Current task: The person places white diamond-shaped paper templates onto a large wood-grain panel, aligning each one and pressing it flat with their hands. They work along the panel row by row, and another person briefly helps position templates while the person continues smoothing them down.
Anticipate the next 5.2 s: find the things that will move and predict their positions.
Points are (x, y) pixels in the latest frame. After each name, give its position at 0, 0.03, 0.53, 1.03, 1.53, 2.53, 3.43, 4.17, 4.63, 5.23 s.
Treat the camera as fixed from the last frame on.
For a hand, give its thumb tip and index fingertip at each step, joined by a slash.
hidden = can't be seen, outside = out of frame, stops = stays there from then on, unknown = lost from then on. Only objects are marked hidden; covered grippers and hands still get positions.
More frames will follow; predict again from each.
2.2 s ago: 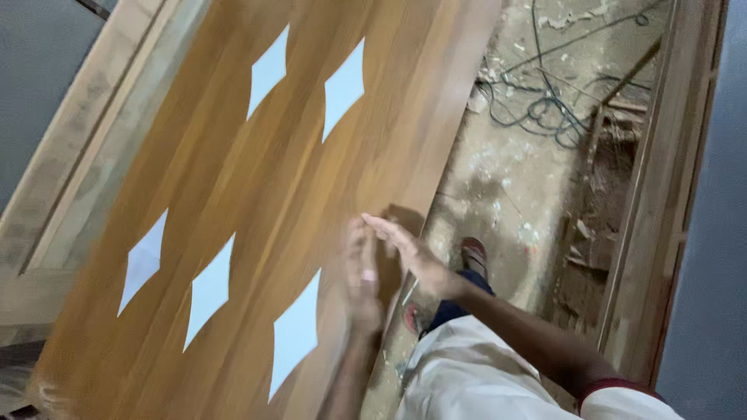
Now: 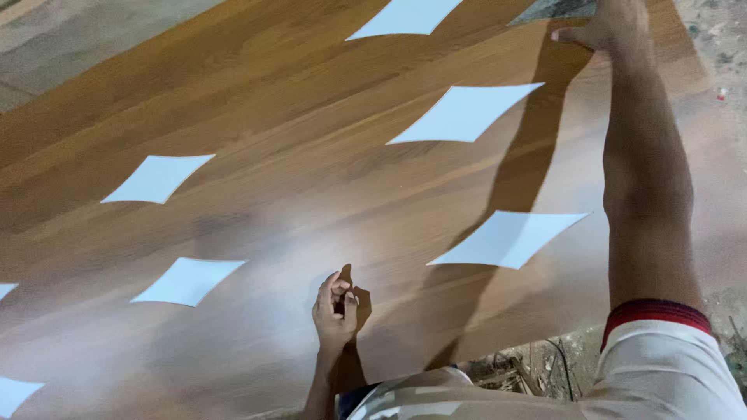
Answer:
white diamond-shaped template with gray back: (560, 8) (560, 8) (476, 102) (389, 197) (301, 294) outside outside outside outside outside
left hand: (349, 292)/(338, 272) (348, 292)/(337, 272) (343, 294)/(330, 275) (348, 289)/(335, 269) (285, 334)/(291, 305) outside outside outside outside outside

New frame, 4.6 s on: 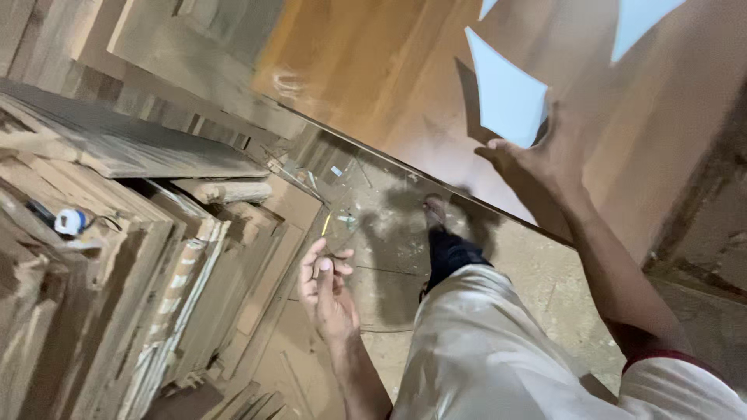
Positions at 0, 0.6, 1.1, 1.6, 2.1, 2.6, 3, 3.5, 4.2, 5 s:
white diamond-shaped template with gray back: (511, 99) (420, 93) (410, 92) stops
left hand: (326, 262)/(322, 242) (308, 117)/(308, 110) (308, 88)/(310, 77) (310, 98)/(314, 101) (306, 98)/(306, 91) (457, 166)/(446, 147) (551, 18)/outside (532, 73)/(518, 62) (505, 99)/(489, 92) (493, 94)/(476, 107)
right hand: (482, 148)/(529, 101) (410, 123)/(452, 77) (445, 33)/(462, 39) (514, 74)/(507, 95) (509, 68)/(503, 90) (497, 149)/(498, 156) (526, 182)/(524, 186) (668, 139)/(650, 150) outside outside

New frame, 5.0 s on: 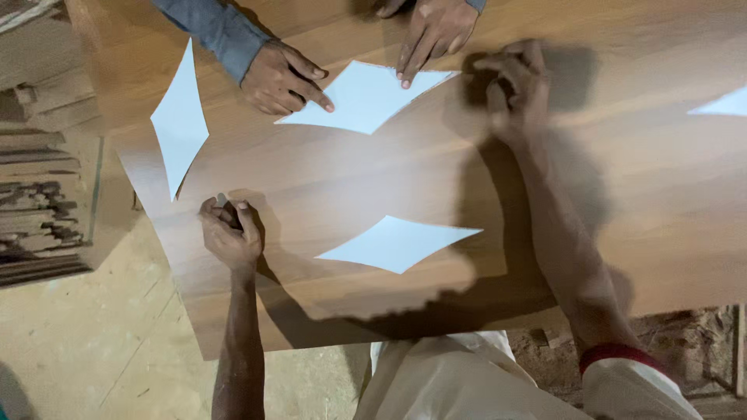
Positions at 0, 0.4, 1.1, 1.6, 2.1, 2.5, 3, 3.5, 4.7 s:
left hand: (240, 201)/(216, 199) (238, 203)/(215, 200) (238, 199)/(215, 197) (240, 199)/(215, 197) (239, 198)/(214, 196) (239, 196)/(215, 194) (241, 193)/(219, 188) (244, 185)/(217, 177) (245, 183)/(215, 173)
right hand: (496, 85)/(484, 70) (481, 91)/(459, 82) (488, 91)/(464, 82) (494, 91)/(472, 74) (486, 82)/(462, 76) (523, 78)/(507, 66) (522, 60)/(519, 43) (557, 111)/(555, 95) (586, 162)/(586, 147)

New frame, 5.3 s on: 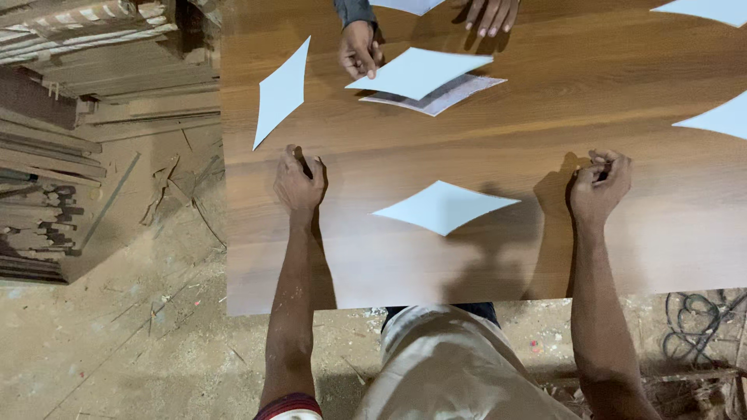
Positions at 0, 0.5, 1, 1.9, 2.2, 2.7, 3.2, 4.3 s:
left hand: (315, 156)/(293, 143) (315, 158)/(293, 146) (314, 159)/(292, 147) (314, 156)/(293, 144) (313, 156)/(293, 145) (312, 161)/(291, 147) (311, 163)/(290, 150) (305, 166)/(288, 157)
right hand: (600, 163)/(597, 150) (595, 168)/(593, 151) (592, 169)/(592, 152) (592, 167)/(588, 154) (593, 167)/(591, 151) (592, 171)/(591, 155) (560, 158)/(563, 129) (535, 110)/(533, 91)

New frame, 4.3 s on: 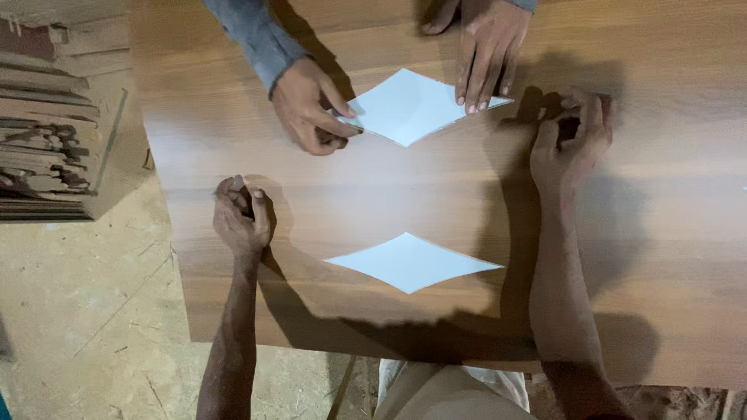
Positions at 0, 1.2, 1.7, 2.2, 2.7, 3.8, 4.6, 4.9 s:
left hand: (255, 188)/(234, 177) (259, 185)/(241, 174) (258, 187)/(240, 177) (258, 190)/(237, 180) (258, 191)/(237, 184) (259, 192)/(237, 184) (262, 185)/(245, 173) (259, 188)/(247, 192)
right hand: (560, 126)/(561, 99) (574, 132)/(564, 102) (569, 127)/(564, 99) (565, 128)/(561, 102) (560, 135)/(558, 108) (564, 133)/(560, 104) (578, 114)/(568, 98) (558, 107)/(567, 87)

